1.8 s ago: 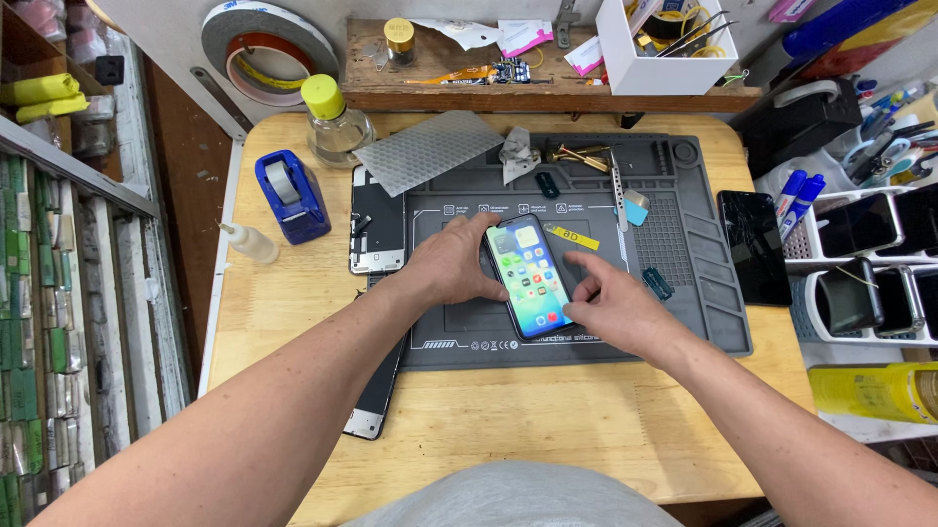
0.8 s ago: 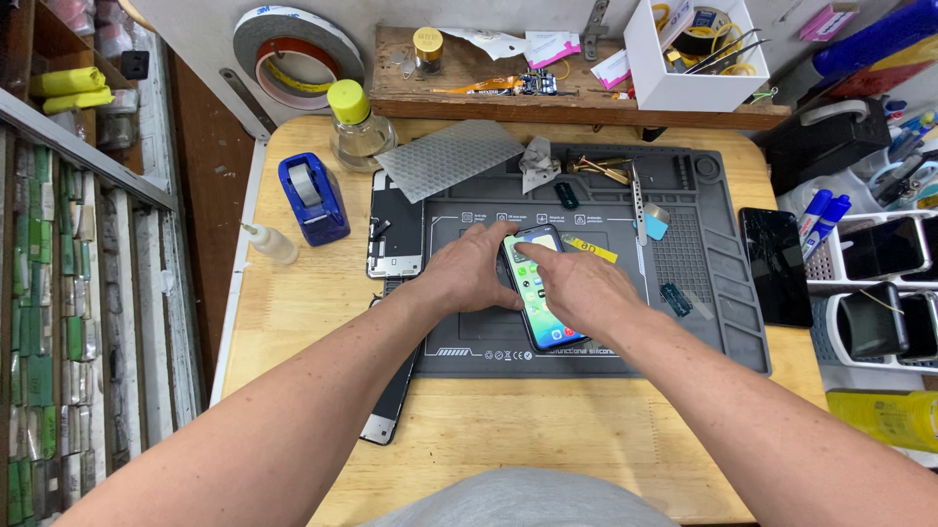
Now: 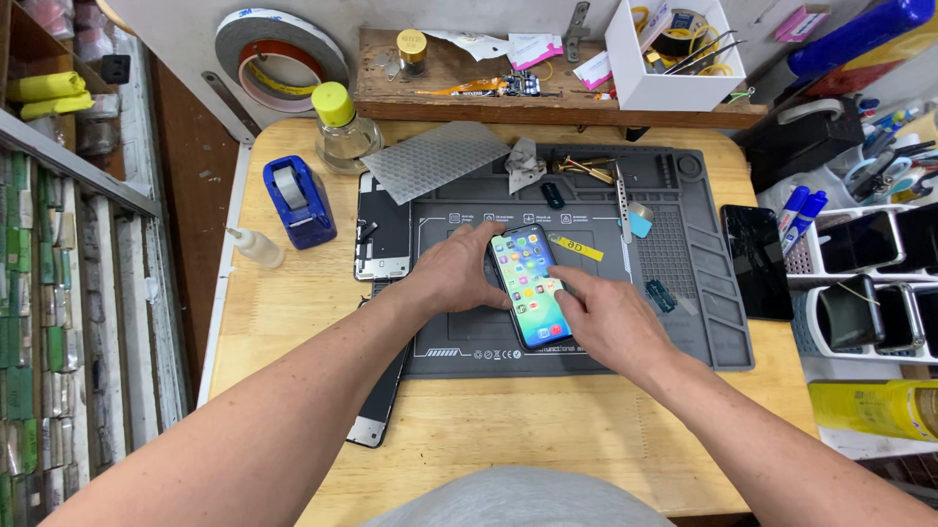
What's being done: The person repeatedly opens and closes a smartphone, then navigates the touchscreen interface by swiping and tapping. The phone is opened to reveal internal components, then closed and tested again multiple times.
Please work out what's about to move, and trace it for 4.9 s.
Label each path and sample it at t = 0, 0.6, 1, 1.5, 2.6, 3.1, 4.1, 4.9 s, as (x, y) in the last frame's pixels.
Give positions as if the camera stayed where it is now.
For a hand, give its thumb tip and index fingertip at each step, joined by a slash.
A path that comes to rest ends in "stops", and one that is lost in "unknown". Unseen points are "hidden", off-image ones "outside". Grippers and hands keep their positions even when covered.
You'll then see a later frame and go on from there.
purple smartphone with loose screen: (532, 285) (533, 287) (535, 288) (533, 289) (529, 271) (538, 226) (541, 232) (549, 226)
left hand: (511, 313)/(502, 226) (512, 310)/(502, 226) (511, 311)/(502, 227) (512, 311)/(503, 227) (513, 223)/(530, 236) (508, 195)/(530, 188) (523, 231)/(536, 225) (492, 140)/(574, 165)
right hand: (556, 292)/(548, 267) (543, 264)/(534, 227) (548, 267)/(540, 231) (535, 271)/(529, 237) (526, 294)/(540, 250) (587, 266)/(542, 221) (622, 258)/(567, 218) (587, 260)/(580, 213)

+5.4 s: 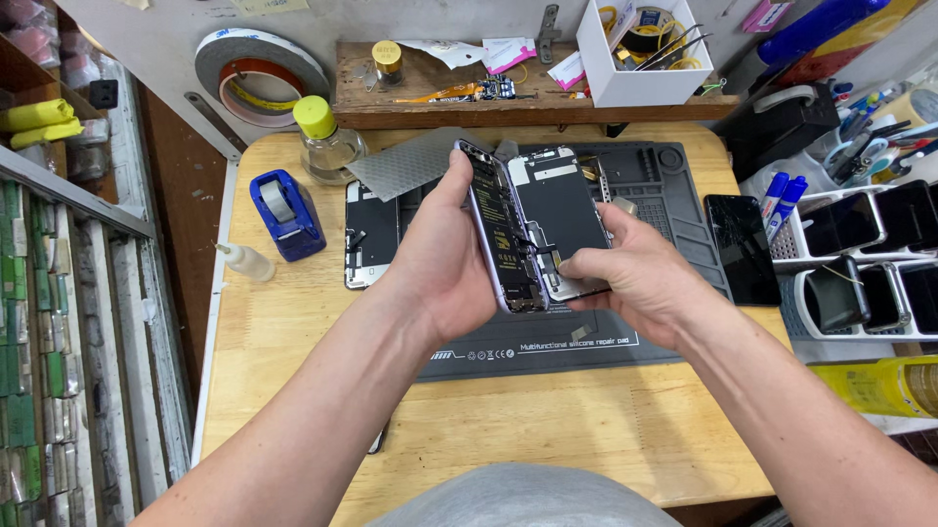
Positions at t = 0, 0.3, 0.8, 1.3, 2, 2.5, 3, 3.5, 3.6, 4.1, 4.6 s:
left hand: (457, 147)/(560, 168) (460, 148)/(563, 167) (454, 146)/(554, 165) (454, 144)/(558, 163) (457, 149)/(545, 173) (455, 154)/(543, 176) (452, 155)/(537, 177) (453, 153)/(542, 177) (452, 156)/(541, 178) (510, 222)/(532, 224) (513, 248)/(520, 238)
right hand: (561, 263)/(556, 222) (552, 259)/(559, 220) (550, 258)/(559, 222) (572, 260)/(563, 214) (564, 261)/(567, 217) (560, 273)/(556, 215) (555, 280)/(575, 209) (548, 281)/(561, 221) (542, 279)/(560, 220) (570, 241)/(560, 220) (544, 250)/(529, 219)

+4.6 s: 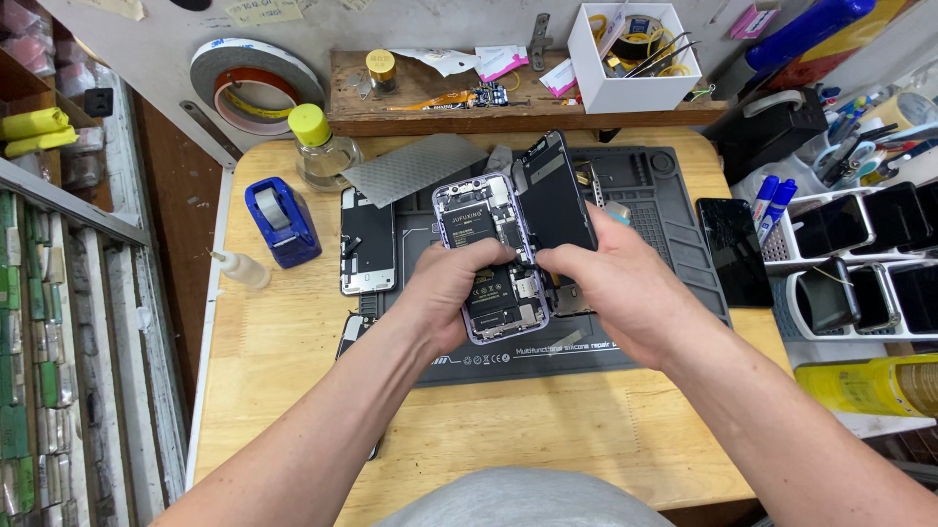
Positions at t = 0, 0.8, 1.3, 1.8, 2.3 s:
purple smartphone with loose screen: (516, 246) (512, 244) (502, 249) (497, 251) (508, 263)
left hand: (510, 253)/(517, 242) (502, 257)/(509, 243) (503, 261)/(508, 248) (511, 260)/(508, 250) (444, 226)/(526, 246)
right hand: (540, 254)/(525, 224) (551, 270)/(524, 232) (544, 274)/(521, 236) (539, 274)/(521, 221) (497, 313)/(531, 242)

